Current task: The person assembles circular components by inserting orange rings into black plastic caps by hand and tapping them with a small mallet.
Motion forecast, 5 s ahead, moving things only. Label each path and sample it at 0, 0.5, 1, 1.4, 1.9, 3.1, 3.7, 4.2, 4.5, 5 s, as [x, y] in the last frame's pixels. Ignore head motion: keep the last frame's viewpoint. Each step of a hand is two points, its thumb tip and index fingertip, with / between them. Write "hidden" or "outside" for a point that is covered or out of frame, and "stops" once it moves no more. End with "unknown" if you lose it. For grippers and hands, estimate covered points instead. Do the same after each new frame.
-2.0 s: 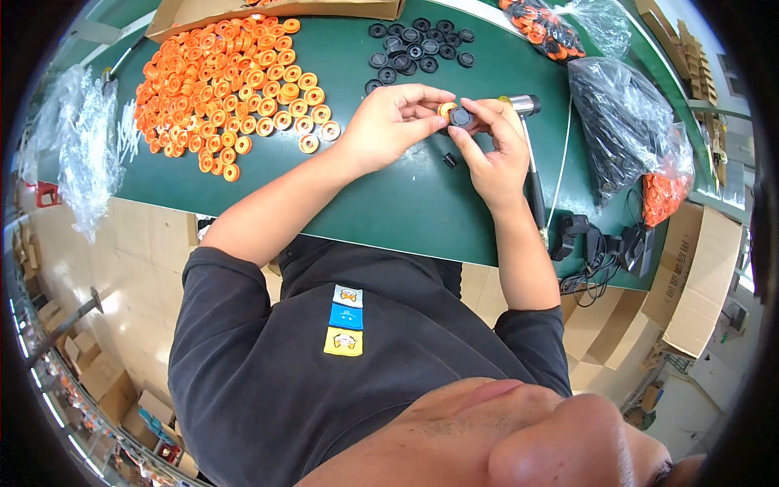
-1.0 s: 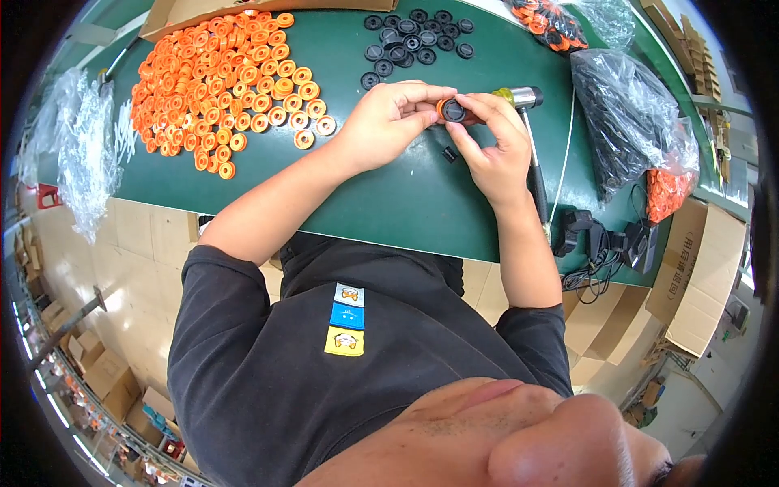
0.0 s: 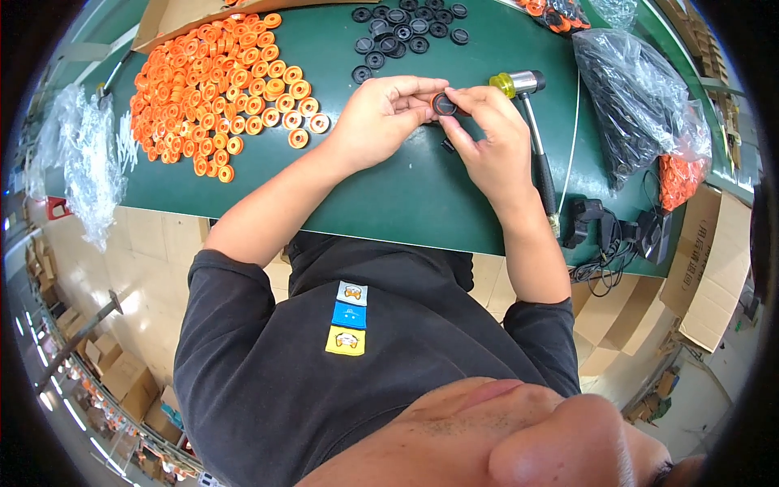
small mallet with yellow and black head: [537, 139] [537, 139] [537, 139] [537, 139] [526, 113] [483, 167] [477, 173] [495, 170] [511, 157] [541, 133]
left hand: [429, 112]/[447, 86] [437, 99]/[444, 83] [438, 100]/[441, 87] [440, 101]/[443, 91] [436, 116]/[437, 107] [419, 80]/[421, 69] [417, 74]/[419, 64] [421, 109]/[443, 68] [441, 122]/[448, 66] outside
right hand: [446, 120]/[451, 93] [438, 119]/[447, 87] [442, 108]/[441, 93] [444, 108]/[441, 96] [509, 104]/[531, 84] [490, 195]/[490, 152] [486, 198]/[485, 159] [493, 197]/[497, 159] [502, 175]/[508, 143] [501, 119]/[487, 118]

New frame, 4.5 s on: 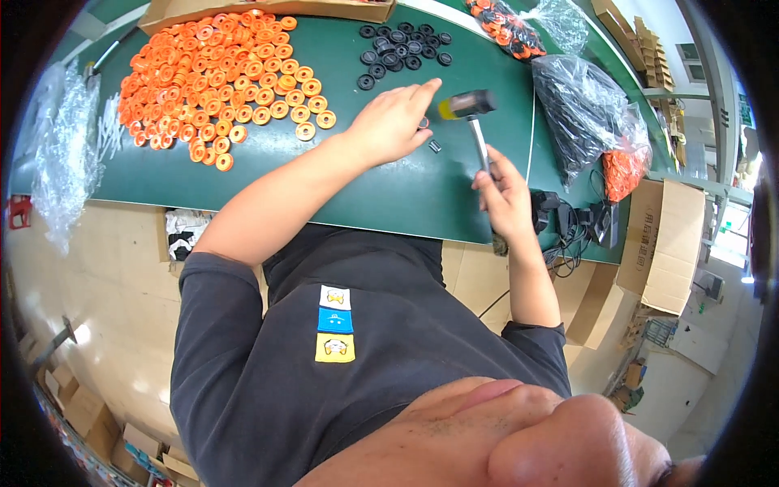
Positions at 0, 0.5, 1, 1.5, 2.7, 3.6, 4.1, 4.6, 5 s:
small mallet with yellow and black head: [484, 159] [509, 141] stops
orange ring: hidden hidden hidden [418, 54] [443, 94] stops
black plastic cap: hidden hidden hidden [437, 78] [458, 91] [453, 94] stops
left hand: [426, 130]/[437, 82] outside [283, 22]/[284, 18] [404, 68]/[403, 50] [427, 111]/[435, 91] [422, 106]/[435, 90] [418, 106]/[430, 92] [422, 101]/[426, 92] [427, 100]/[434, 90]
right hand: [476, 175]/[479, 150] [477, 128]/[466, 127] [400, 95]/[404, 69] [409, 103]/[410, 76] [441, 110]/[449, 85] [436, 115]/[444, 93] [434, 114]/[443, 95] [429, 116]/[440, 97] [432, 107]/[432, 91]

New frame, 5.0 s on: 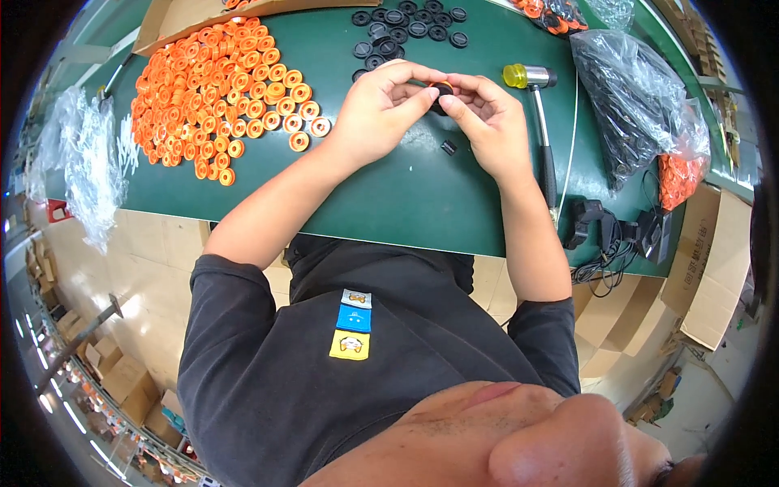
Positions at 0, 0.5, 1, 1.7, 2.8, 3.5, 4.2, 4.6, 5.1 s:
small mallet with yellow and black head: [544, 134] [544, 134] [544, 134] [510, 165] [478, 162] [488, 155] [550, 133] stops
orange ring: [441, 94] [431, 98] [432, 111] [411, 123] [411, 123] [414, 114] [417, 104] hidden hidden
black plastic cap: [442, 97] [431, 98] [431, 110] [411, 122] [411, 122] [414, 112] [417, 102] hidden hidden
black plastic cap: [459, 39] [459, 39] [459, 39] [459, 39] [459, 39] [459, 39] [459, 39] [454, 50] [449, 84]
left hand: [434, 92]/[443, 78] [434, 91]/[437, 80] [439, 105]/[443, 94] [433, 90]/[438, 76] unknown
right hand: [441, 100]/[442, 79] [440, 95]/[438, 88] [473, 91]/[490, 70] [505, 187]/[513, 141] [492, 194]/[483, 143] [498, 183]/[498, 133] [516, 110]/[514, 75] [458, 83]/[446, 60] [445, 99]/[440, 78]

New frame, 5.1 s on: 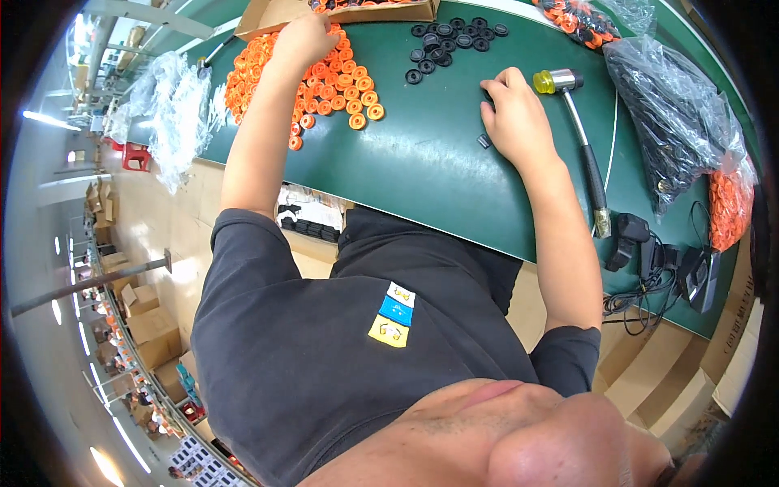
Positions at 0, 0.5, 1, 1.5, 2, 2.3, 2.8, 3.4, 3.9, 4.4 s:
orange ring: hidden [429, 48] [470, 89] [470, 89] [473, 93] [474, 94] [474, 95] [477, 94] [473, 85] [470, 92]
black plastic cap: [491, 90] [499, 93] [488, 88] [479, 87] [476, 91] [477, 95] [476, 96] [477, 95] [474, 90] [470, 92]
left hand: [330, 33]/[323, 27] [430, 44]/[430, 35] [476, 104]/[485, 89] [477, 102]/[490, 88] [476, 106]/[490, 92] [473, 107]/[486, 93] [472, 109]/[484, 91] [473, 98]/[484, 86] [475, 95]/[476, 77] [476, 95]/[461, 85]

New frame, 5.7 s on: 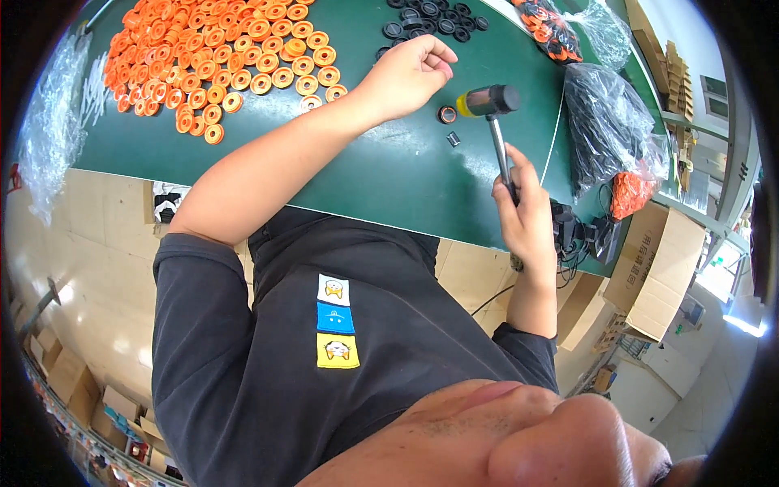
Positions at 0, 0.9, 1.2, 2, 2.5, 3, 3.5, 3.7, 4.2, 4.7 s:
small mallet with yellow and black head: [503, 158] [481, 167] [483, 169] [531, 139] stops
orange ring: [447, 114] [447, 114] [447, 114] [458, 66] hidden hidden hidden hidden hidden hidden
black plastic cap: [447, 113] [447, 113] [447, 113] [454, 65] hidden hidden hidden hidden hidden hidden
orange ring: hidden hidden hidden hidden hidden [320, 58] [363, 57] [417, 45] [441, 68] [442, 71]
black plastic cap: hidden hidden hidden hidden hidden hidden [438, 56] [449, 53] [458, 75] [456, 75]
black plastic cap: hidden hidden hidden hidden [462, 59] [473, 78] [470, 99] [463, 100] stops
left hand: [443, 77]/[451, 62] [443, 69]/[447, 55] [440, 72]/[447, 55] [442, 66]/[448, 50] outside [334, 99]/[337, 73] [364, 62]/[373, 46] [418, 42]/[423, 32] [438, 77]/[442, 58] [441, 79]/[448, 62]
right hand: [499, 186]/[505, 152] [483, 193]/[487, 150] [484, 193]/[491, 152] [463, 91]/[470, 59] [416, 75]/[405, 49] [419, 78]/[418, 50] [432, 67]/[432, 44] [441, 66]/[447, 47] [458, 75]/[459, 61] [448, 88]/[461, 63]

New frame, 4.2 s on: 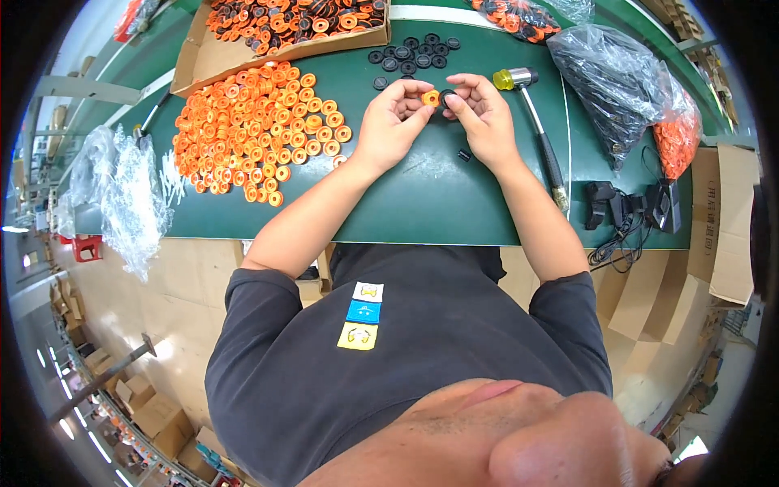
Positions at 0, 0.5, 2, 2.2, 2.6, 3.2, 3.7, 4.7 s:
orange ring: [431, 99] [432, 101] [435, 107] stops
black plastic cap: [447, 99] [443, 100] [439, 106] stops
right hand: [445, 99]/[444, 86] [442, 113]/[442, 88] [438, 118]/[443, 97] [439, 120]/[442, 100] [436, 119]/[443, 99] [437, 123]/[441, 102] [438, 125]/[442, 105] [440, 113]/[435, 104]

